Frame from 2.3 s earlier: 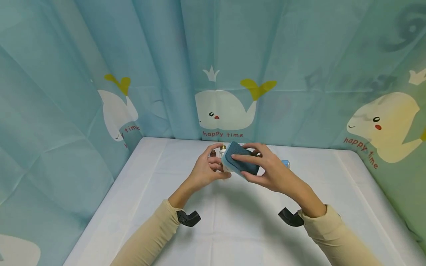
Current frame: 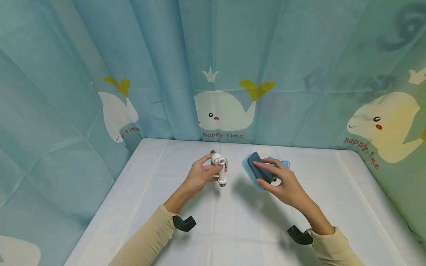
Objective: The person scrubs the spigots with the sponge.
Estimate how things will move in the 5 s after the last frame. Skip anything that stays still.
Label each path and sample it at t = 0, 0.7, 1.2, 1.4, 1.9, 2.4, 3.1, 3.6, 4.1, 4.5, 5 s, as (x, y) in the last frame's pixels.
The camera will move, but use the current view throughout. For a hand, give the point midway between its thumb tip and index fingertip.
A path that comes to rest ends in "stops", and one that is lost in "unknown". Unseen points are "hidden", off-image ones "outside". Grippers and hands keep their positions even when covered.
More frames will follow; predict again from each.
blue sponge: (257, 170) (238, 157) (237, 156) (248, 146) (250, 157) (248, 159) (238, 166) (238, 162) (238, 163) (239, 160) (231, 164)
white spigot: (221, 168) (227, 179) (226, 177) (225, 169) (220, 167) (226, 168) (227, 174) (225, 165) (225, 162) (222, 165) (226, 179)
left hand: (220, 162) (227, 166) (225, 165) (224, 162) (219, 159) (223, 167) (226, 168) (224, 164) (224, 162) (225, 165) (227, 171)
right hand: (257, 174) (236, 165) (236, 162) (243, 158) (248, 164) (247, 166) (237, 172) (237, 168) (236, 167) (235, 170) (231, 174)

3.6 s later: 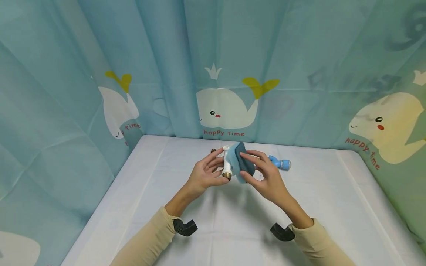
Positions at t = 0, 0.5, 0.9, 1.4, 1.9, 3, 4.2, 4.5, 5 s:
blue sponge: (240, 161) (240, 162) (242, 159) (234, 163) (241, 154) (243, 152) (237, 164) (236, 167) (235, 153)
white spigot: (227, 163) (227, 160) (224, 163) (228, 177) (228, 170) (230, 169) (222, 157) (222, 158) (226, 168)
left hand: (226, 163) (226, 161) (227, 163) (229, 169) (230, 170) (230, 171) (222, 160) (223, 160) (229, 164)
right hand: (240, 167) (238, 166) (237, 169) (233, 172) (236, 166) (242, 154) (236, 164) (235, 167) (232, 164)

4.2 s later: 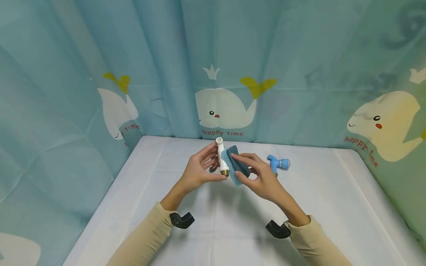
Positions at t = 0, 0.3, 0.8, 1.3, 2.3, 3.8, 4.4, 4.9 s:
blue sponge: (236, 164) (236, 166) (234, 152) (232, 160) (238, 147) (234, 155) (241, 156) (233, 161)
white spigot: (222, 157) (219, 158) (226, 167) (217, 157) (232, 162) (232, 154) (233, 159) (227, 175)
right hand: (235, 164) (235, 166) (231, 164) (230, 168) (238, 148) (234, 158) (239, 160) (229, 174)

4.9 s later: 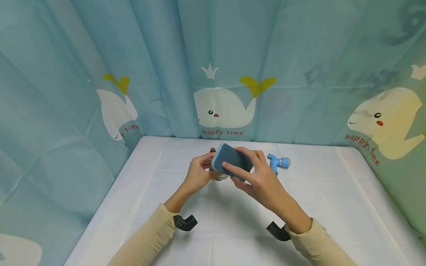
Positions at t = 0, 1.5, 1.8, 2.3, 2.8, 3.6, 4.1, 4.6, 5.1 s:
blue sponge: (232, 160) (291, 164) (286, 166) (250, 157) (238, 159) (239, 152) (242, 163) (237, 159) (240, 161)
white spigot: (222, 175) (260, 156) stops
brown spigot: (213, 151) hidden (223, 159) (232, 151) (225, 153) (227, 164) (221, 150) (220, 149) (223, 151)
left hand: (224, 163) (240, 149) (222, 157) (227, 147) (223, 150) (223, 154) (217, 147) (215, 145) (215, 144)
right hand: (228, 174) (290, 160) (284, 161) (251, 156) (237, 159) (237, 159) (236, 159) (235, 157) (243, 154)

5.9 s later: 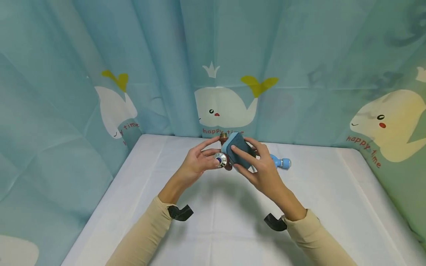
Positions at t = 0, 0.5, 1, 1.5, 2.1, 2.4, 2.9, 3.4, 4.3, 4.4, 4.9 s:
blue sponge: (238, 151) (243, 143) (243, 153) (245, 154) (245, 163) (243, 164) (247, 162) (243, 160) (246, 158) (246, 158) (238, 160)
brown spigot: (224, 155) (224, 157) (228, 168) (230, 168) (225, 158) (222, 157) (218, 159) (218, 156) (221, 157) stops
left hand: (220, 150) (221, 154) (228, 168) (230, 167) (222, 151) (221, 151) (223, 160) (218, 156) (224, 162) stops
right hand: (236, 158) (237, 153) (240, 151) (244, 151) (239, 161) (239, 162) (245, 160) (241, 159) (245, 159) (245, 159) (238, 165)

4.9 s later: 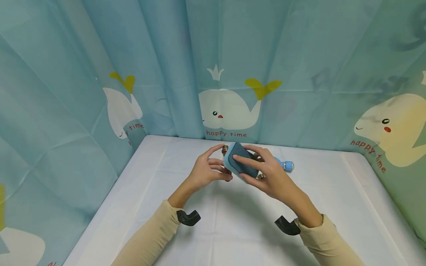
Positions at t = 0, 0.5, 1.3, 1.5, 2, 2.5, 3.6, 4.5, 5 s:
blue sponge: (241, 160) (247, 152) (245, 159) (248, 155) (242, 162) (254, 157) (260, 168) (244, 160) (246, 161)
brown spigot: (225, 160) (227, 164) (226, 162) (228, 163) (225, 166) (227, 165) (226, 169) stops
right hand: (240, 166) (241, 161) (243, 161) (243, 161) (240, 164) (251, 160) (258, 170) (240, 167) (241, 167)

